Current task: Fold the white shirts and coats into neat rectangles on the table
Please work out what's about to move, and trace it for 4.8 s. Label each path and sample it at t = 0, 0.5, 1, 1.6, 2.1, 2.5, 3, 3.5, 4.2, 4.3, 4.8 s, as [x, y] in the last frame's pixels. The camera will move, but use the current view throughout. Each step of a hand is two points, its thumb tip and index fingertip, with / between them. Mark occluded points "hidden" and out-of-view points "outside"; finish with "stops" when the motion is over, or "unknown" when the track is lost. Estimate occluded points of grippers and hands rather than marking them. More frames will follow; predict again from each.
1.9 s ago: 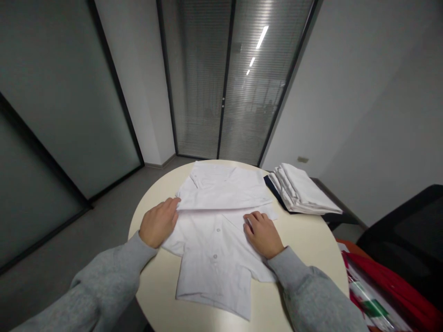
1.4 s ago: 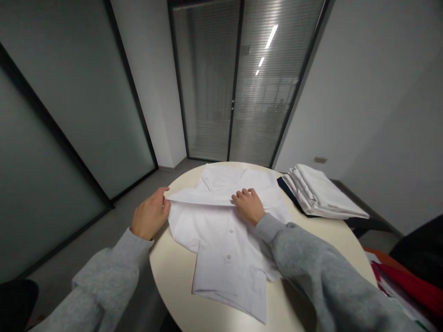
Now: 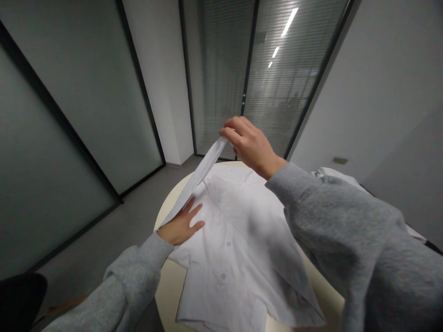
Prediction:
white button-up shirt: [230, 231] [229, 230] [229, 232] [227, 229] [229, 226] [231, 228] [230, 230] [231, 229] [231, 231] [232, 230] [240, 232]
left hand: [202, 222]/[201, 205] [187, 214]/[188, 199] [204, 251]/[201, 231] [208, 256]/[202, 235] [185, 248]/[180, 236] [187, 221]/[179, 232] [191, 196]/[189, 191] [207, 206]/[206, 192] [215, 227]/[220, 211] [215, 226]/[219, 211] [297, 291]/[306, 293]
right hand: [231, 135]/[219, 137] [213, 103]/[203, 100] [238, 116]/[231, 118] [271, 156]/[268, 156] [283, 176]/[276, 176] [282, 185]/[279, 188] [289, 183]/[284, 184] [289, 198]/[290, 196] [288, 200]/[286, 195] [293, 207]/[290, 199] [318, 242]/[309, 230]

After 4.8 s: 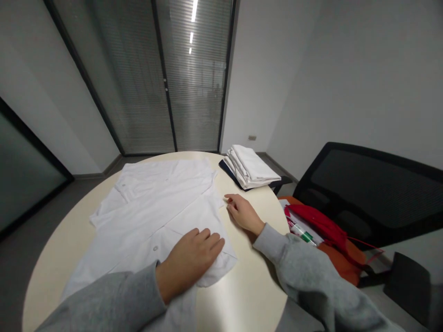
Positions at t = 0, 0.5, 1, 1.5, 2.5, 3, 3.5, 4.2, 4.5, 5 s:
white button-up shirt: [163, 229] [166, 226] [168, 233] [172, 233] [174, 239] [173, 229] [176, 231] [179, 228] [177, 230] [176, 235]
left hand: [213, 253]/[218, 251] [201, 247]/[207, 255] [222, 276]/[220, 239] [247, 302]/[245, 256] [179, 216]/[180, 213] unknown
right hand: [229, 206]/[224, 199] [225, 197]/[224, 199] [224, 197]/[221, 193] [223, 200]/[218, 194] [227, 200]/[224, 198] [228, 202]/[225, 203] [228, 201]/[227, 201] [227, 200]/[227, 201] [228, 199]/[227, 200] [233, 206]/[235, 212]

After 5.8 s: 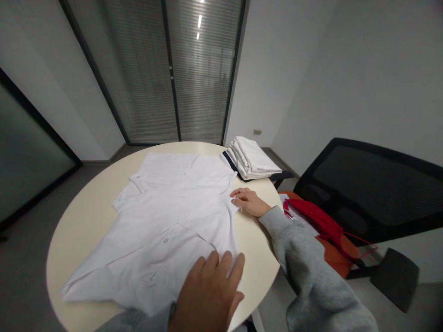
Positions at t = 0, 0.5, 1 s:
left hand: [240, 293]/[240, 260] [246, 292]/[244, 294] [162, 328]/[164, 270]
right hand: [232, 201]/[240, 208] [236, 201]/[232, 196] [214, 235]/[207, 214]

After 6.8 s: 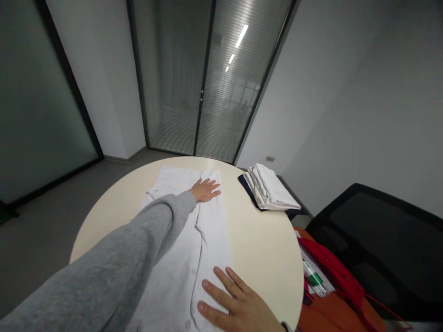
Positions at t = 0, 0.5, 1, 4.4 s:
white button-up shirt: [188, 240] [190, 233] [179, 236] [195, 230]
left hand: [221, 193]/[221, 186] [217, 176]/[216, 170] [150, 184]/[140, 180] [205, 186]/[206, 177]

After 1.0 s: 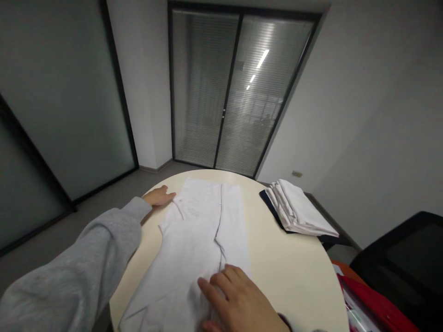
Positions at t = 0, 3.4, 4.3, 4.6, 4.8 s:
white button-up shirt: [201, 247] [215, 244] [213, 265] [213, 259] [214, 256]
left hand: [175, 194]/[167, 190] [225, 200]/[226, 191] [223, 244]/[225, 224] outside/[206, 313] outside
right hand: outside/[200, 283] [211, 300]/[211, 294] [223, 258]/[220, 235] outside/[218, 313] outside

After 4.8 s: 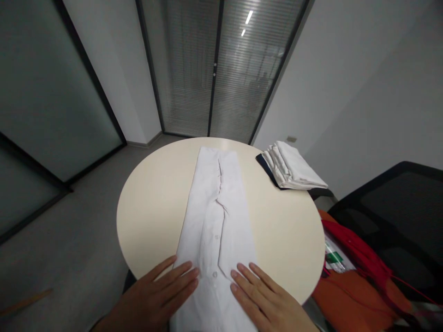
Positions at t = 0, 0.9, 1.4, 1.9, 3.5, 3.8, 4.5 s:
white button-up shirt: [216, 212] [219, 216] [219, 217] [220, 235] [226, 172] [219, 181] [217, 181]
left hand: [179, 316]/[203, 290] [193, 251]/[197, 241] [183, 320]/[203, 293] [175, 276]/[184, 259] [205, 134]/[201, 133] [206, 151]/[205, 150] [202, 155]/[202, 151]
right hand: [246, 317]/[231, 292] [249, 275]/[238, 262] [249, 318]/[236, 289] unknown

